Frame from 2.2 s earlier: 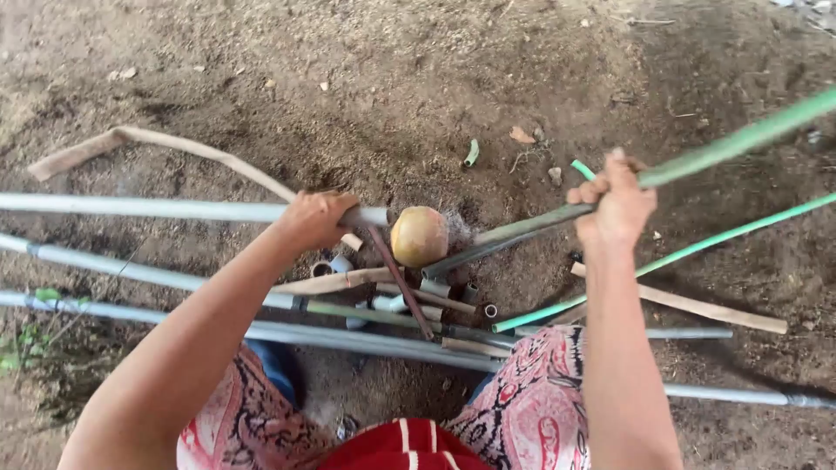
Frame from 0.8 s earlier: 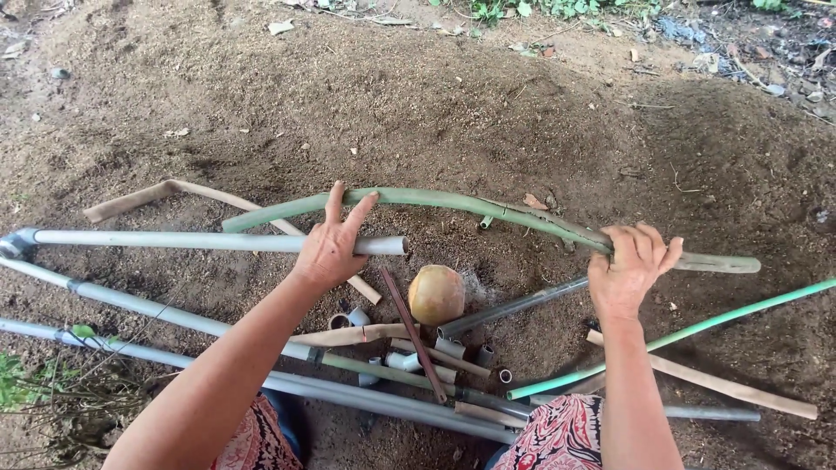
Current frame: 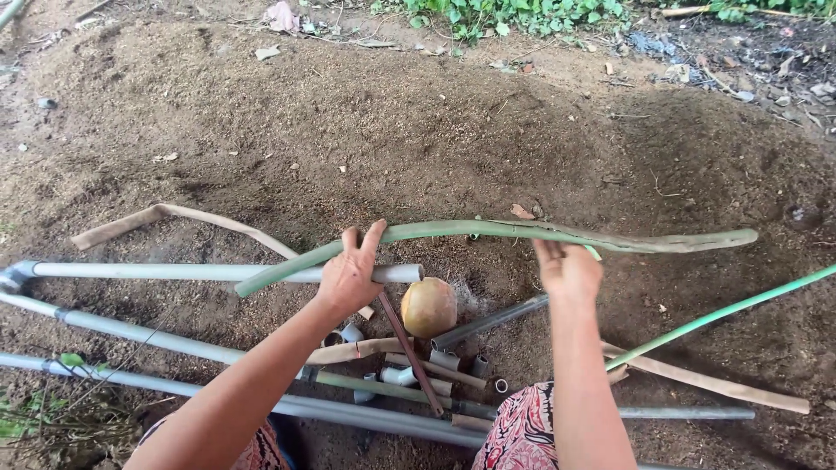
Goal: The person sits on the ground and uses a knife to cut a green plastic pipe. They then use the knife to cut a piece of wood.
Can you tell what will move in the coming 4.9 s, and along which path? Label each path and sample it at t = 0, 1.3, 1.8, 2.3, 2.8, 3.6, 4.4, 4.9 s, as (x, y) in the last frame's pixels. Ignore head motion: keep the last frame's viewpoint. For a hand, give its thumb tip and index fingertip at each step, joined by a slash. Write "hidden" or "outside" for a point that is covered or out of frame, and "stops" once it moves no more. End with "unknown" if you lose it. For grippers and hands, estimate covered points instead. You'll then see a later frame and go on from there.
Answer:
dirty, faded green hose: (496, 228) (576, 278) (571, 282) (576, 270) (590, 269) stops
left hand: (375, 281)/(381, 221) (365, 274)/(371, 251) (370, 271)/(377, 250) (377, 269)/(379, 248) (378, 265)/(377, 254) (375, 278)/(372, 266) stops
right hand: (564, 243)/(572, 232) (603, 236)/(608, 251) (604, 240)/(602, 254) (613, 234)/(602, 246) (636, 247)/(625, 254) (625, 242)/(621, 248) stops

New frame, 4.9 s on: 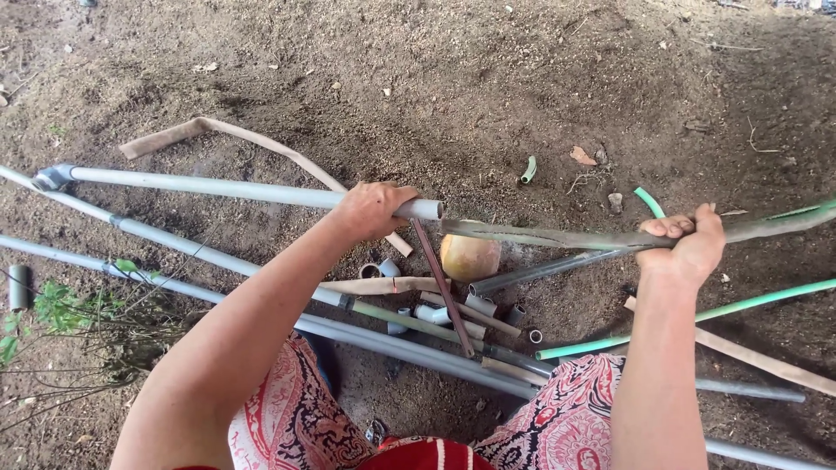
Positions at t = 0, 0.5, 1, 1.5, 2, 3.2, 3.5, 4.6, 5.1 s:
grey PVC pipe with elbow fitting: (242, 189) (245, 191) (245, 192) (243, 195) (241, 196) (227, 187) (237, 187) (162, 143) (145, 174)
dirty, faded green hose: (653, 239) (656, 238) (656, 236) (653, 237) (650, 236) (626, 224) (624, 208) (516, 232) (505, 253)
left hand: (403, 219)/(405, 202) (404, 224)/(406, 206) (402, 226)/(408, 210) (401, 227)/(404, 213) (403, 223)/(406, 214) (395, 232)/(395, 214) (376, 222)/(382, 200) (289, 179)/(288, 174) (370, 226)/(366, 200)
right hand: (709, 213)/(704, 220) (713, 213)/(709, 220) (723, 209)/(711, 215) (726, 209)/(712, 215) (723, 207)/(711, 213) (599, 199)/(601, 209) (660, 176)/(648, 191) (532, 212)/(530, 224) (459, 248)/(469, 240)

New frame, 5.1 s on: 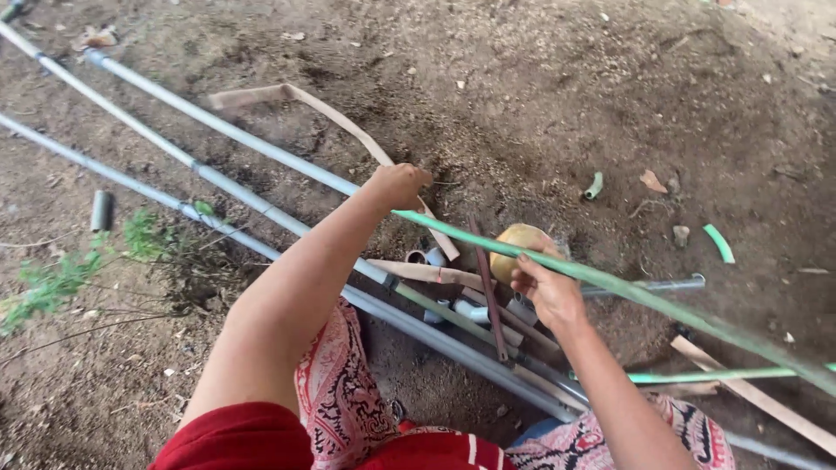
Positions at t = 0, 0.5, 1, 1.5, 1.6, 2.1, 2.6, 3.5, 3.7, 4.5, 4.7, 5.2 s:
grey PVC pipe with elbow fitting: (222, 127) (214, 124) (205, 112) (245, 139) (275, 154) (313, 179) (329, 175) (270, 152) (251, 153) (238, 165) (227, 156) (210, 152)
dirty, faded green hose: (562, 265) (551, 262) (509, 229) (495, 218) (495, 210) (470, 200) (465, 200) (474, 200) (475, 196) (430, 224) (435, 226) (428, 228)
bright green hose with bent tip: (745, 373) (745, 373) (745, 373) (745, 373) (745, 373) (745, 373) outside outside outside outside outside outside
left hand: (424, 213)/(424, 185) (459, 251)/(471, 231) (414, 230)/(418, 217) (481, 232)/(487, 213) (478, 226)/(482, 207) (466, 215)/(465, 200) (467, 220)/(464, 197) (474, 221)/(472, 202) (475, 212)/(476, 196) (550, 239)/(552, 217) (551, 242)/(551, 216) (546, 241)/(545, 218)
right hand: (517, 251)/(527, 245) (508, 246)/(509, 241) (599, 234)/(605, 226) (574, 227)/(580, 222) (568, 227)/(574, 218) (718, 268)/(715, 254) (640, 343)/(639, 334) outside outside outside outside/(808, 260) outside

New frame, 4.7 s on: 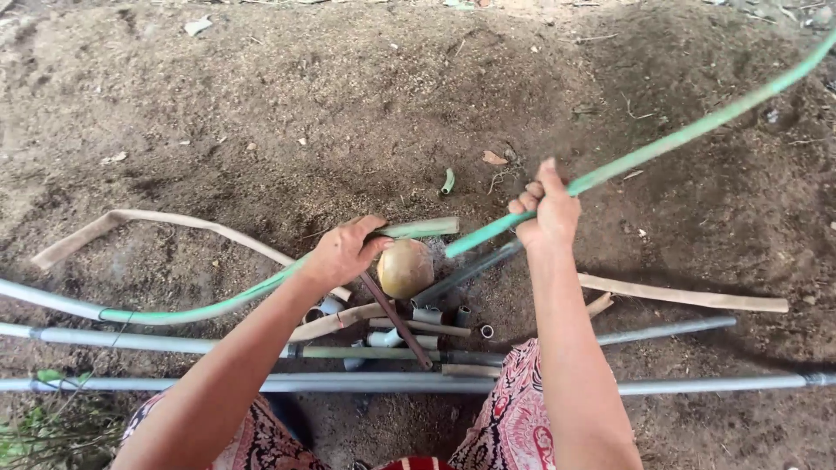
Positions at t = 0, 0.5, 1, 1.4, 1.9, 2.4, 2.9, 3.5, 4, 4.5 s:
grey PVC pipe with elbow fitting: (29, 295) (9, 299) (27, 299) (31, 292) (35, 302) (21, 301) (17, 304) (18, 303) (22, 310) (12, 312)
dirty, faded green hose: (287, 274) (285, 279) (284, 279) (284, 279) (268, 285) (250, 298) (246, 304) (246, 306) (246, 303) (245, 314)
bright green hose with bent tip: (653, 150) (618, 185) (619, 195) (619, 202) (590, 176) (568, 172) (575, 168) (587, 180) (594, 184) (594, 183)
left hand: (390, 245)/(384, 224) (389, 246)/(383, 228) (389, 246)/(384, 228) (387, 243)/(385, 229) (409, 245)/(402, 231) (406, 239)/(400, 238) (412, 254)/(403, 240) (410, 250)/(399, 243) (408, 248)/(396, 238) (411, 257)/(398, 255)
right hand: (555, 156)/(547, 179) (602, 162)/(582, 175) (597, 176)/(576, 182) (601, 180)/(579, 187) (516, 165)/(502, 184) (475, 182)/(458, 196) (462, 184)/(461, 198) (446, 189)/(454, 197) (441, 192)/(450, 198) (455, 187)/(460, 193)

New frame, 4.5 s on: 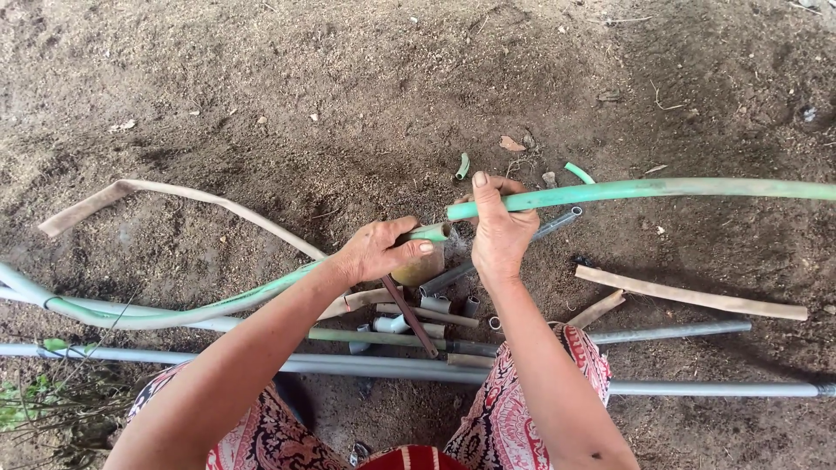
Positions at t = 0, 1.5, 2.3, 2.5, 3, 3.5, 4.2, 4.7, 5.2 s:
grey PVC pipe with elbow fitting: (16, 281) (21, 286) (20, 294) (17, 294) (6, 290) (6, 298) (12, 297) stops
dirty, faded green hose: (255, 294) (245, 294) (240, 301) (242, 300) (244, 293) (233, 298) (232, 294) stops
bright green hose with bent tip: (653, 187) (638, 196) (640, 188) (642, 184) (620, 175) (608, 177) (609, 193) stops
left hand: (429, 247)/(415, 242) (426, 235)/(411, 238) (434, 250)/(416, 247) (431, 250)/(415, 243) (429, 245)/(419, 230) (435, 240)/(422, 232) (432, 238)/(423, 226) stops
right hand: (482, 175)/(487, 182) (462, 182)/(469, 191) (460, 195)/(467, 208) (468, 193)/(475, 205) (479, 179)/(482, 190) (461, 191)/(467, 204) (474, 185)/(481, 197) stops

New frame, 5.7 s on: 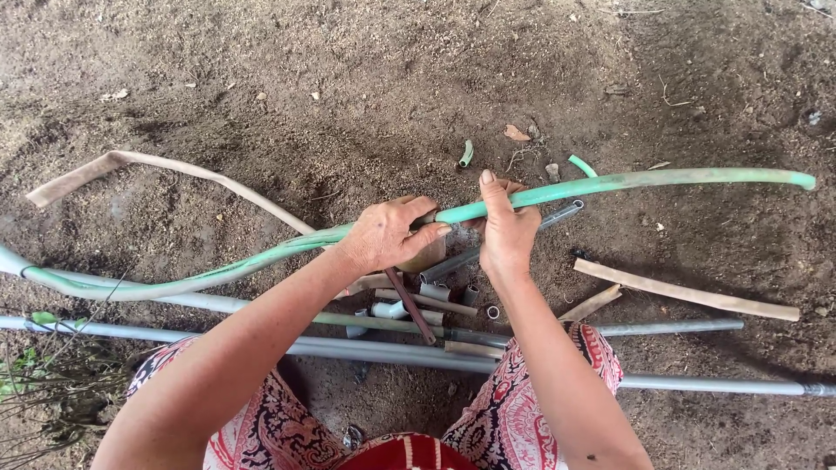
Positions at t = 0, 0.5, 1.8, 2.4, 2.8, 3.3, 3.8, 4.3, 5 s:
dirty, faded green hose: (232, 270) (235, 268) (230, 272) (232, 275) (239, 270) (237, 273) (241, 255) (235, 277) (234, 275)
bright green hose with bent tip: (624, 180) (625, 177) (621, 168) (624, 164) (622, 159) (625, 150) (620, 150) (639, 160) (618, 145)
left hand: (443, 228)/(436, 212) (441, 233)/(435, 207) (440, 238)/(427, 218) (432, 239)/(428, 221) (429, 236)/(425, 221) (433, 234)/(428, 216) (431, 215)/(415, 199) (430, 231)/(418, 214) (435, 235)/(425, 229)
right hand: (487, 172)/(492, 186) (486, 173)/(490, 188) (480, 175)/(484, 189) (481, 174)/(486, 188) (481, 174)/(488, 186) (488, 171)/(493, 179) (490, 169)/(494, 177) (503, 171)/(507, 176) (485, 178)/(491, 179)

